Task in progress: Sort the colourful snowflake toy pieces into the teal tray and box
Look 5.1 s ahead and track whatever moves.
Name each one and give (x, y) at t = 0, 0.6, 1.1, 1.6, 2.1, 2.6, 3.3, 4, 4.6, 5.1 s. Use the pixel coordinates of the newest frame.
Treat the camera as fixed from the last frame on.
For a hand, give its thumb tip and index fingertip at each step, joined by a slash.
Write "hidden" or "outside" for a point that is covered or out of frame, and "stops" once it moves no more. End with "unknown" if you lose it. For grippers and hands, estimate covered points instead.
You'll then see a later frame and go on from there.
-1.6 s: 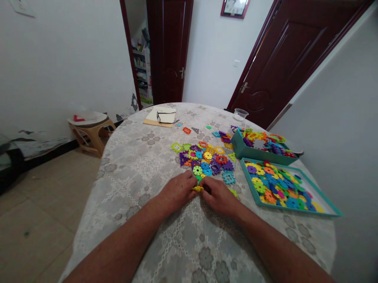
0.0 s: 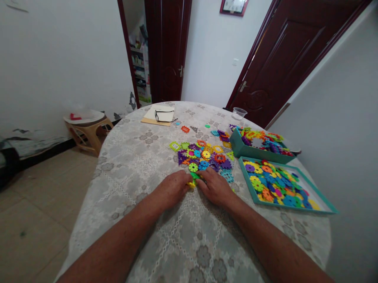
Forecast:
stack of yellow snowflake pieces: (191, 185) (188, 188) (190, 187) (190, 188) (187, 185) (186, 183) (184, 181) (184, 183) (189, 179) (196, 182)
green snowflake piece: (194, 176) (194, 178) (196, 181) (204, 184) (195, 188) (194, 182) (195, 179) (191, 183) (196, 177) (202, 178)
left hand: (187, 187)/(190, 187) (183, 185)/(191, 180) (185, 188)/(194, 182) (184, 189)/(193, 179) (184, 188)/(191, 177) (184, 186)/(191, 176) (182, 184)/(187, 178) (182, 185)/(185, 179) (192, 182)/(191, 180) (198, 186)/(205, 165)
right hand: (198, 180)/(196, 175) (196, 184)/(199, 183) (196, 187)/(198, 188) (207, 181)/(210, 190) (197, 184)/(200, 194) (198, 180)/(200, 189) (198, 176)/(201, 186) (194, 183)/(196, 187) (197, 183)/(194, 182) (199, 180)/(197, 181)

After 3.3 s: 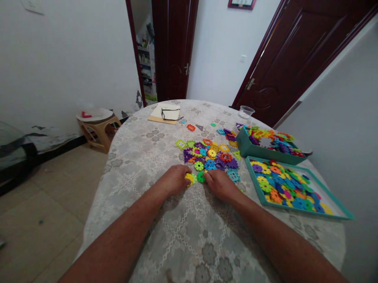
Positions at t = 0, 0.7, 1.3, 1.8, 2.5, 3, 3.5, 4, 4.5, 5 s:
stack of yellow snowflake pieces: (190, 178) (190, 181) (195, 177) (202, 180) hidden hidden hidden hidden hidden hidden
green snowflake piece: (201, 178) (197, 180) (202, 175) (208, 177) hidden hidden hidden hidden hidden hidden
lime snowflake piece: (199, 166) (199, 166) (199, 166) (199, 166) (199, 166) (199, 166) (199, 166) (201, 169) (204, 176) (206, 175)
left hand: (188, 182)/(193, 176) (188, 183)/(191, 177) (198, 180)/(197, 178) (204, 184)/(211, 164) (195, 175)/(198, 167) (195, 178)/(201, 169) (195, 180)/(201, 172) (196, 180)/(202, 170) (200, 179)/(201, 178) (200, 180)/(201, 175)
right hand: (204, 174)/(207, 185) (200, 181)/(202, 185) (203, 181)/(200, 180) (206, 179)/(203, 179) (268, 158)/(267, 156) (210, 174)/(209, 160) (211, 171)/(209, 164) (221, 161)/(217, 159) (213, 167)/(214, 174) (210, 171)/(212, 178)

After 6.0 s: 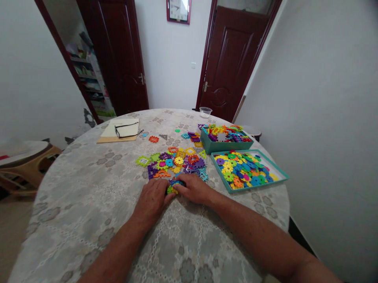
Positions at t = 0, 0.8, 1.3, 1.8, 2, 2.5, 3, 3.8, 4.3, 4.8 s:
lime square piece: (207, 194) (207, 194) (207, 194) (207, 194) (207, 194) (207, 194) (201, 199) (195, 197) (194, 192) (183, 190)
purple square piece: hidden (172, 185) (172, 185) (172, 185) (172, 185) (165, 182) (166, 178) (167, 185) (159, 183) (166, 184)
left hand: (173, 194)/(169, 191) (174, 194)/(172, 190) (173, 194)/(172, 190) (174, 193)/(172, 190) (173, 194)/(172, 192) (166, 190)/(168, 184) (167, 191)/(171, 177) (168, 193)/(167, 177) (160, 183)/(159, 171) (160, 187)/(163, 179)
right hand: (175, 187)/(175, 188) (233, 151)/(232, 149) (230, 158)/(231, 157) (213, 158)/(214, 158) (203, 164)/(201, 164) (209, 188)/(205, 183) (204, 198)/(200, 187) (197, 200)/(193, 193) (196, 189)/(194, 189) (183, 189)/(177, 184)

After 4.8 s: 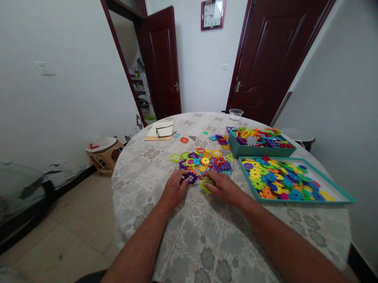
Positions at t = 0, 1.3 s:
lime square piece: (206, 186) (199, 189)
purple square piece: (192, 178) (193, 187)
left hand: (187, 179)/(190, 173) (195, 190)/(197, 184)
right hand: (206, 185)/(201, 179) (213, 187)/(217, 177)

